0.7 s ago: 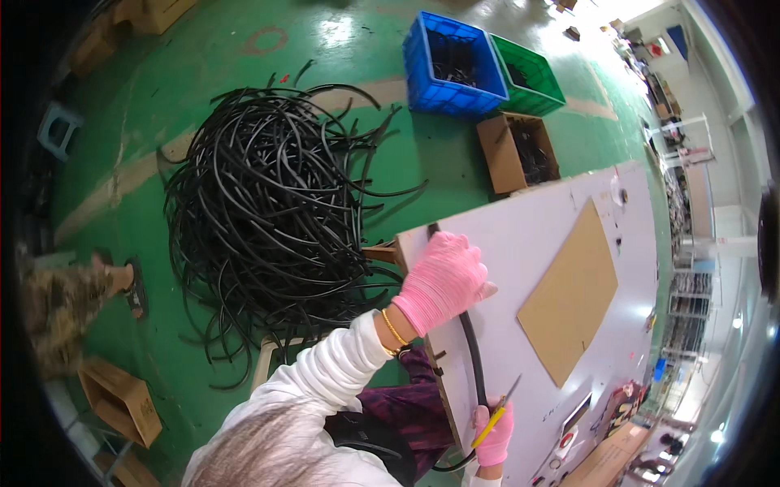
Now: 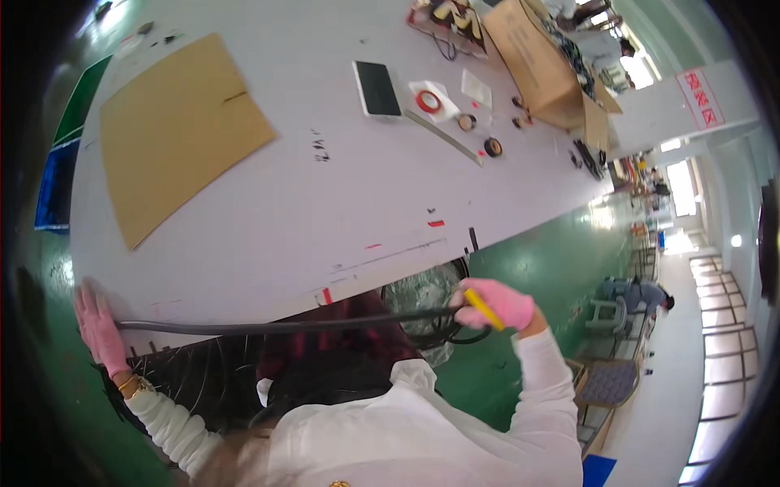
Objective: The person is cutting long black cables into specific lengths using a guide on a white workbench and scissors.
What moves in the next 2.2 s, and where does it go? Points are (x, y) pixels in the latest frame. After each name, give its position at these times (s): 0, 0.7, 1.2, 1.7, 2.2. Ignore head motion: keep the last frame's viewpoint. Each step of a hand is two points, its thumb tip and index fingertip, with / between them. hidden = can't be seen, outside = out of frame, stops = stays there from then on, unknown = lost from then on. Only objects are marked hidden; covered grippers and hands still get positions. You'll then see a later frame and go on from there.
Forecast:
long black cable: (292, 326) (317, 287) (316, 289) (314, 285) (324, 285)
yellow-handled scissors: (480, 307) (452, 242) (447, 242) (441, 238) (436, 237)
right hand: (462, 312)/(461, 309) (450, 254)/(458, 242) (449, 251)/(458, 243) (448, 241)/(456, 241) (446, 241)/(452, 241)

